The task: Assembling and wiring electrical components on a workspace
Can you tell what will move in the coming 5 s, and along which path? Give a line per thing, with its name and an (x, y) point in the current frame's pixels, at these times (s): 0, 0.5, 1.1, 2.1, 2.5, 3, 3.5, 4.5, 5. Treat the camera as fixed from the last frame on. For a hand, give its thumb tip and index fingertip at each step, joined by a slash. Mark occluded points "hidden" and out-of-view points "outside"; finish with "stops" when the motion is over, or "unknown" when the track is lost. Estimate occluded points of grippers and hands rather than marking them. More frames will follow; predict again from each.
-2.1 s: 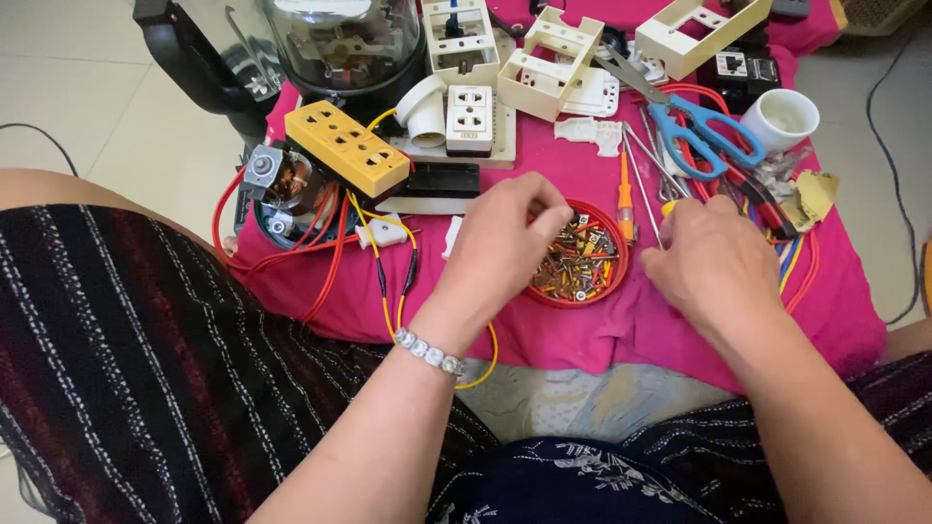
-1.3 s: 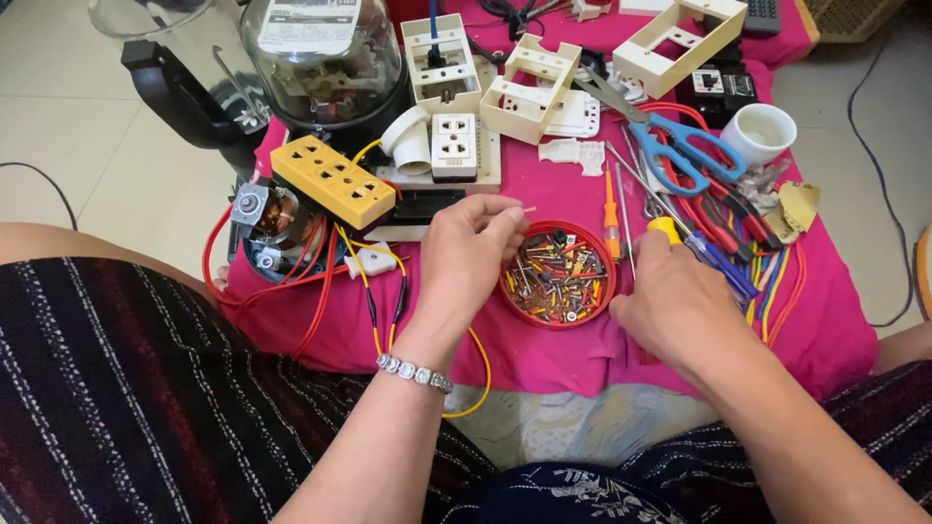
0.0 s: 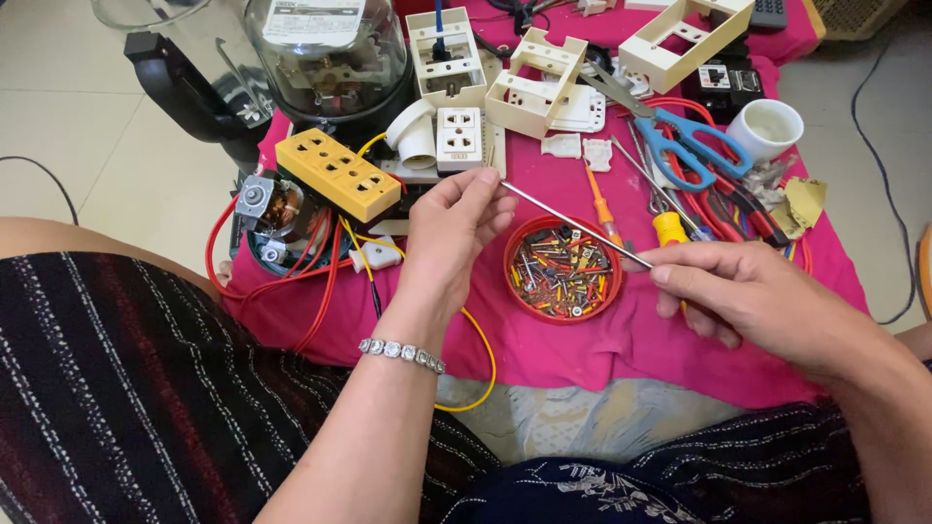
small brass plug pin: (491, 160) (498, 161) (500, 171) (521, 180) (525, 183) (533, 185) (545, 196) (516, 196) (568, 239)
long screwdriver with clear red handle: (633, 258) (637, 263) (632, 266) (626, 267) (625, 265) (623, 265) (620, 273) (637, 272) (633, 283)
left hand: (488, 176)/(497, 174) (490, 177)/(503, 178) (491, 185)/(503, 187) (514, 198)/(521, 196) (519, 200)/(527, 198) (526, 202)/(534, 202) (540, 214)/(547, 219) (509, 210)/(510, 204) (566, 254)/(562, 243)
right hand: (667, 272)/(634, 277) (675, 264)/(647, 296) (645, 287)/(628, 290) (647, 272)/(623, 301) (646, 262)/(621, 292) (642, 272)/(625, 288) (639, 277)/(615, 276) (627, 224)/(630, 206) (576, 230)/(574, 222)

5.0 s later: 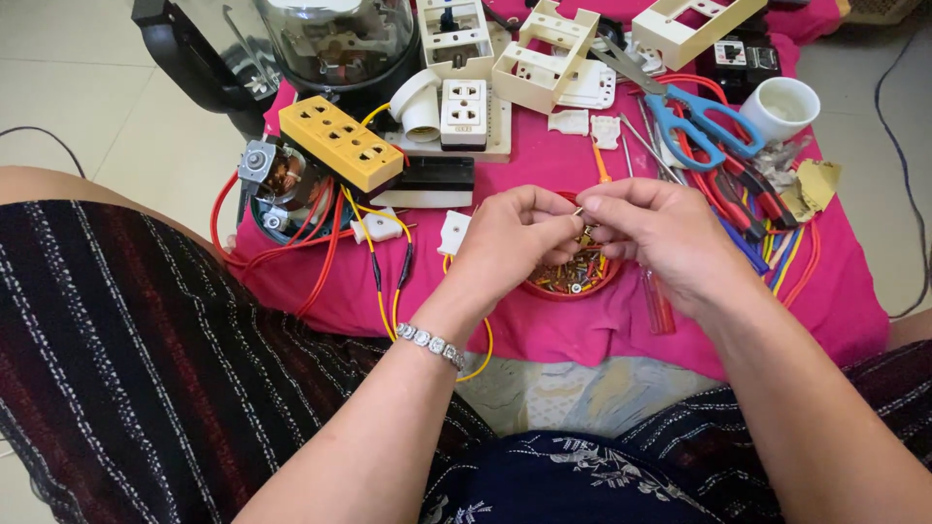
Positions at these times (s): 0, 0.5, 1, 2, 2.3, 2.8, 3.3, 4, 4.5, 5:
small brass plug pin: (578, 211) (584, 208) (584, 204) (582, 201) (579, 198) (577, 188) (541, 165) (552, 169) (595, 163) (623, 202)
red two-core wire: (699, 80) (699, 80) (699, 80) (699, 80) (699, 80) (699, 80) (717, 181) (701, 133) (617, 166) (683, 210)
left hand: (576, 225)/(572, 216) (577, 223)/(575, 211) (578, 217)/(574, 207) (575, 213)/(575, 208) (573, 210)/(572, 203) (564, 201)/(568, 195) (534, 178)/(534, 173) (545, 183)/(546, 174) (583, 177)/(597, 160) (601, 209)/(616, 199)
right hand: (586, 201)/(585, 194) (592, 197)/(591, 195) (594, 194)/(593, 194) (599, 192)/(587, 195) (599, 188)/(586, 193) (638, 166)/(623, 169) (734, 184)/(746, 191) (709, 152)/(714, 153) (630, 171)/(625, 167) (625, 217)/(617, 207)

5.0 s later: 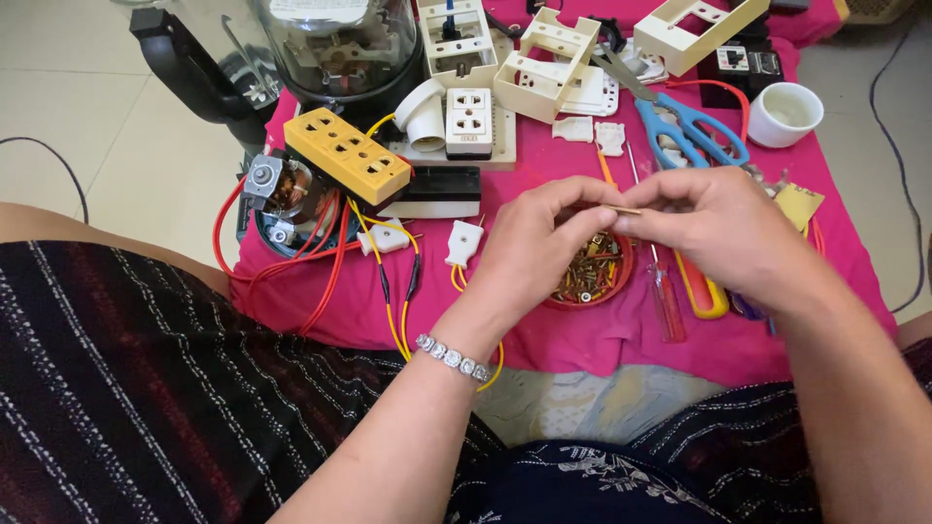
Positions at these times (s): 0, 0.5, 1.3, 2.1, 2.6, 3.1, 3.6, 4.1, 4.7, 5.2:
small brass plug pin: (623, 211) (615, 209) (611, 213) (616, 214) (642, 208) (638, 207) (595, 176) (526, 196) (471, 225) (520, 154)
red two-core wire: (684, 218) (711, 234) (708, 239) (715, 237) (748, 251) (755, 237) (801, 174) (779, 163) (667, 347) (512, 412)
left hand: (602, 218)/(616, 207) (597, 216)/(608, 207) (593, 220)/(606, 211) (598, 223)/(609, 213) (626, 221)/(642, 204) (619, 223)/(633, 207) (579, 192)/(591, 176) (512, 207)/(518, 193) (444, 234)/(451, 235) (512, 177)/(513, 163)
right hand: (625, 225)/(617, 215) (769, 191)/(771, 180) (768, 193)/(768, 189) (755, 192)/(781, 209) (752, 192)/(764, 208) (768, 184)/(785, 205) (825, 118)/(807, 108) (901, 66)/(888, 57) (764, 133)/(712, 133) (596, 226)/(573, 238)

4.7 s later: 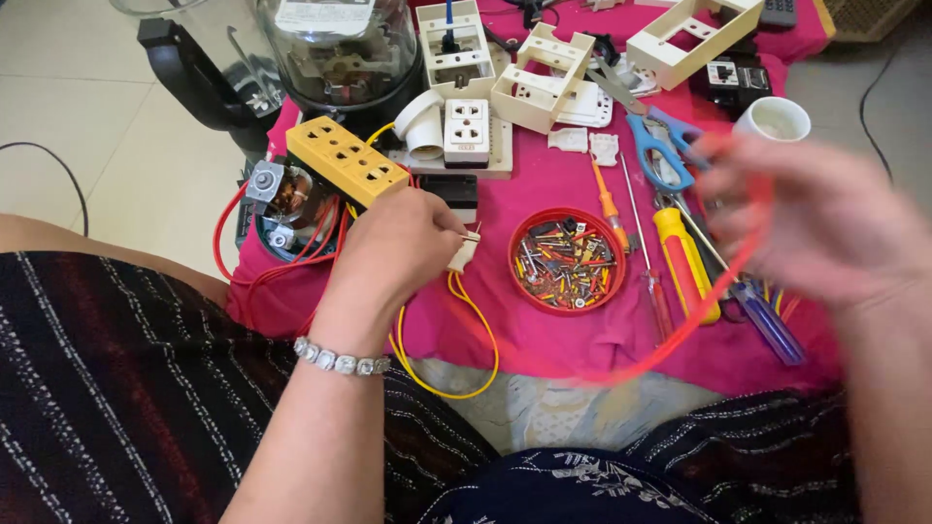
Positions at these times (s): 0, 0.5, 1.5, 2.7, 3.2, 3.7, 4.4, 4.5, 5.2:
small brass plug pin: (473, 233) (522, 165) (533, 176) (538, 178) (539, 179) (542, 183) (555, 185) (557, 185) (550, 176)
red two-core wire: (663, 354) (511, 414) stops
left hand: (446, 241)/(453, 242) (513, 187)/(515, 173) (526, 184)/(545, 180) (532, 188)/(548, 185) (532, 187)/(548, 185) (541, 187)/(550, 185) (551, 195)/(563, 191) (556, 192)/(569, 192) (543, 187)/(557, 187)
right hand: (756, 149)/(706, 148) (595, 236)/(572, 247) (593, 222)/(578, 228) (595, 225)/(576, 230) (592, 223)/(574, 229) (580, 218)/(578, 228) (583, 220)/(582, 231) (584, 221)/(584, 233) (566, 216)/(570, 228)

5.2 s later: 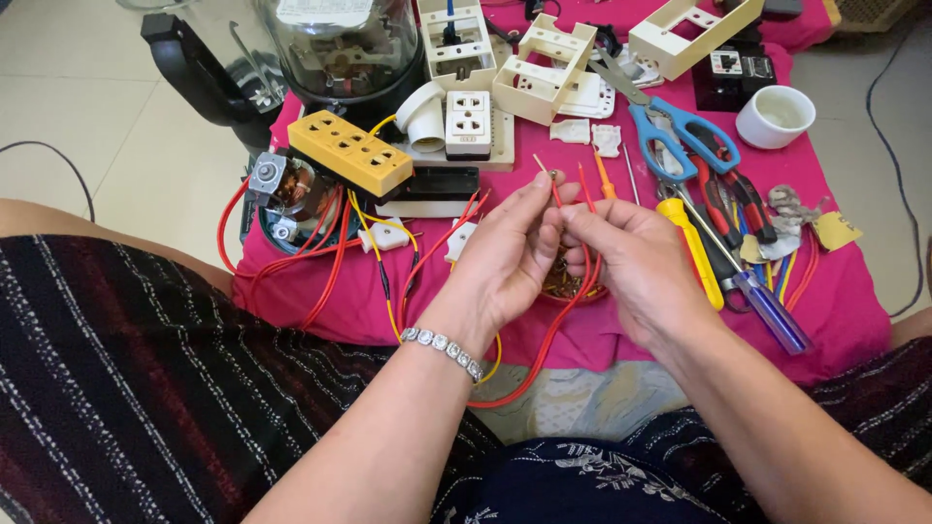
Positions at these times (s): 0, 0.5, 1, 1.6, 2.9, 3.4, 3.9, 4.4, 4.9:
small brass plug pin: (545, 167) (519, 148) (521, 146) (526, 158) (521, 166) (520, 169) (522, 169) (529, 170) (521, 165)
long screwdriver with clear red handle: (633, 186) (633, 186) (633, 186) (671, 251) (702, 216) (694, 223) stops
red two-core wire: (510, 397) (495, 410) (489, 413) (489, 419) (484, 422) stops
left hand: (538, 178)/(552, 178) (512, 164)/(526, 164) (512, 163)/(526, 163) (518, 172)/(530, 176) (512, 180)/(527, 182) (513, 180)/(526, 181) (513, 185)/(526, 180) (518, 186)/(529, 183) (510, 183)/(522, 180)
right hand: (560, 206)/(565, 218) (706, 212)/(715, 222) (736, 240)/(769, 248) (672, 281)/(696, 292) (736, 233)/(717, 240) (729, 236)/(712, 250) (731, 220)/(726, 272) (741, 229)/(742, 268) (742, 226)/(727, 252)

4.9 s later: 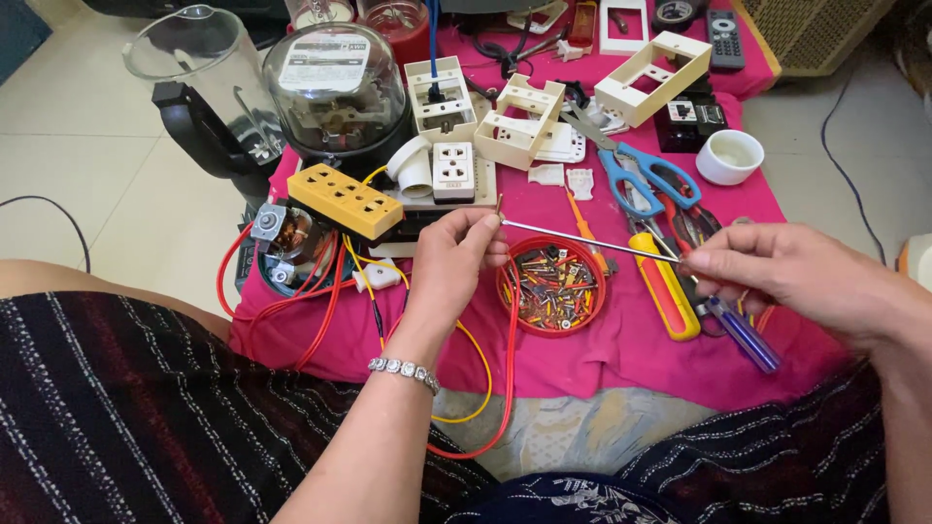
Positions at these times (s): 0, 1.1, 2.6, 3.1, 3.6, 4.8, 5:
right hand: (701, 254)/(692, 279) (701, 252)/(697, 279) (693, 264)/(682, 271) (692, 273)/(681, 268) (692, 276)/(665, 268) (684, 270)/(650, 267) (691, 266)/(649, 274)

